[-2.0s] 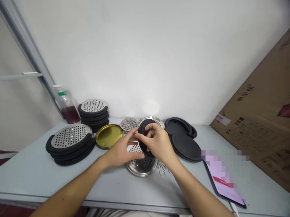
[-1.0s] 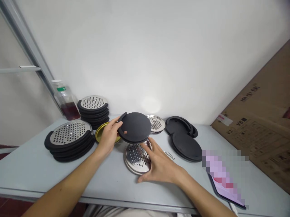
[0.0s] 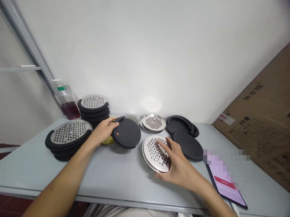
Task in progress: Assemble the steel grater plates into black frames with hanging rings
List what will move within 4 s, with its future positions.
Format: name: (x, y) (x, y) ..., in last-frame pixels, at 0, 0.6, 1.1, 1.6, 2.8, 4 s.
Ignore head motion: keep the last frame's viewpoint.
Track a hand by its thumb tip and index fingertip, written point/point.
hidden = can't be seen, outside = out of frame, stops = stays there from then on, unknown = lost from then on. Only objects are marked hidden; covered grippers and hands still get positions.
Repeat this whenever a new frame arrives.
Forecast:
black round plastic frame: (126, 133) (135, 156) (137, 157) stops
perforated steel grater plate: (157, 154) (151, 153) (148, 153) (147, 153) (144, 155) (143, 155)
left hand: (120, 123)/(121, 118) (133, 141)/(137, 135) (136, 153)/(141, 137) (130, 174)/(142, 148) (128, 172)/(140, 141) (129, 172)/(139, 139)
right hand: (157, 176)/(158, 141) (152, 179)/(150, 142) (148, 176)/(147, 144) (150, 178)/(146, 149) (153, 176)/(151, 144) (152, 171)/(151, 143)

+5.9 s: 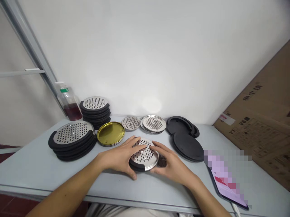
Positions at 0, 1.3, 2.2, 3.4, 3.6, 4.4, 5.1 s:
black round plastic frame: (142, 157) (139, 160) (139, 164) stops
metal hanging ring: hidden hidden (162, 154) (161, 139) (162, 137) (162, 136) (153, 136)
left hand: (136, 182)/(146, 145) (137, 145)/(137, 144) (136, 148)/(133, 146) (138, 148)/(136, 145) (150, 146)/(150, 143) (162, 153)/(161, 149) (147, 137)/(145, 141)
right hand: (152, 172)/(150, 147) (145, 147)/(143, 137) (163, 156)/(159, 154) (165, 140)/(160, 140) (166, 139)/(161, 138) (166, 138)/(160, 136) (157, 137)/(151, 135)

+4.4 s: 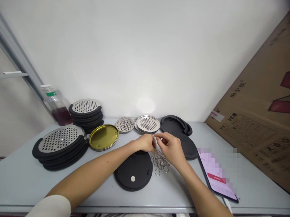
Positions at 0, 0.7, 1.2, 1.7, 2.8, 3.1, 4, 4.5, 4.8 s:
metal hanging ring: (155, 137) (146, 137) (139, 140) (138, 143) (137, 147) stops
small metal clip: hidden (138, 139) (135, 139) (136, 144) stops
left hand: (156, 154)/(155, 150) (139, 139)/(137, 143) (135, 140)/(136, 136) (136, 142)/(136, 142) (136, 144)/(137, 146) (135, 142)/(136, 141) (135, 142)/(136, 142) (135, 143)/(137, 142) (134, 145)/(138, 143)
right hand: (158, 139)/(154, 137) (150, 139)/(144, 137) (142, 140)/(138, 141) (140, 144)/(137, 143) (136, 148)/(135, 152) (138, 146)/(135, 147) (138, 148)/(133, 150) (139, 148)/(135, 151) (140, 147)/(136, 154)

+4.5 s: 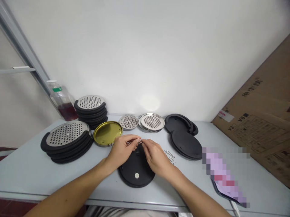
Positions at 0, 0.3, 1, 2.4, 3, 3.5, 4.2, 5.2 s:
left hand: (139, 140)/(142, 139) (138, 142)/(142, 141) (137, 141)/(141, 139) (139, 141)/(140, 141) (134, 141)/(137, 142) (134, 141)/(136, 142) (134, 143)/(137, 143) (133, 144)/(137, 144)
right hand: (144, 145)/(139, 148) (144, 145)/(140, 151) (143, 145)/(140, 152) (144, 142)/(142, 138) (143, 143)/(139, 142) (143, 143)/(138, 142) (144, 144)/(136, 143) (144, 146)/(140, 147)

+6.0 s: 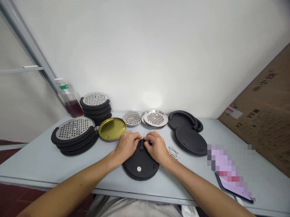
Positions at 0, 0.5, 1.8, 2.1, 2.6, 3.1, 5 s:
black round plastic frame: (140, 159) (140, 159) (140, 159) (141, 159) (141, 160) (141, 160) (149, 161)
left hand: (137, 138)/(140, 141) (138, 139)/(142, 141) (139, 137)/(144, 135) (145, 146)/(145, 134) (144, 145)/(144, 138) (144, 145)/(144, 138) (144, 128)/(148, 133)
right hand: (148, 141)/(146, 145) (148, 141)/(146, 146) (148, 139)/(144, 137) (147, 139)/(145, 140) (149, 139)/(147, 141) (150, 140)/(147, 142) (145, 137)/(144, 139)

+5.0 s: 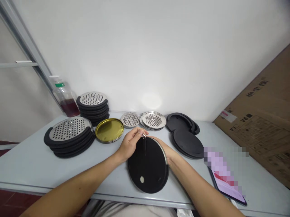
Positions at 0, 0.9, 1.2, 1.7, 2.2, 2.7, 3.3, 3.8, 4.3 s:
black round plastic frame: (148, 165) (135, 167) (141, 173) (143, 169) (138, 166) (143, 153) (143, 154) (144, 154) (145, 159)
perforated steel grater plate: (164, 154) (137, 163) (141, 168) (144, 164) (139, 161) (144, 149) (144, 151) (145, 151) (145, 155)
metal hanging ring: (144, 136) (142, 136) (140, 137) (138, 134) (144, 134) (150, 128) (150, 129) (151, 129) (153, 131)
left hand: (142, 131)/(146, 135) (143, 132)/(145, 135) (142, 134)/(146, 136) (141, 136)/(142, 134) (140, 128)/(141, 131) (140, 131)/(144, 130) (139, 131)/(142, 135) (140, 130)/(143, 135) (143, 135)/(144, 139)
right hand: (143, 140)/(142, 142) (143, 145)/(140, 147) (143, 146)/(138, 146) (146, 142)/(140, 138) (144, 139)/(138, 137) (150, 132)/(146, 127) (152, 129)/(145, 128) (152, 129)/(146, 127) (154, 126)/(149, 132)

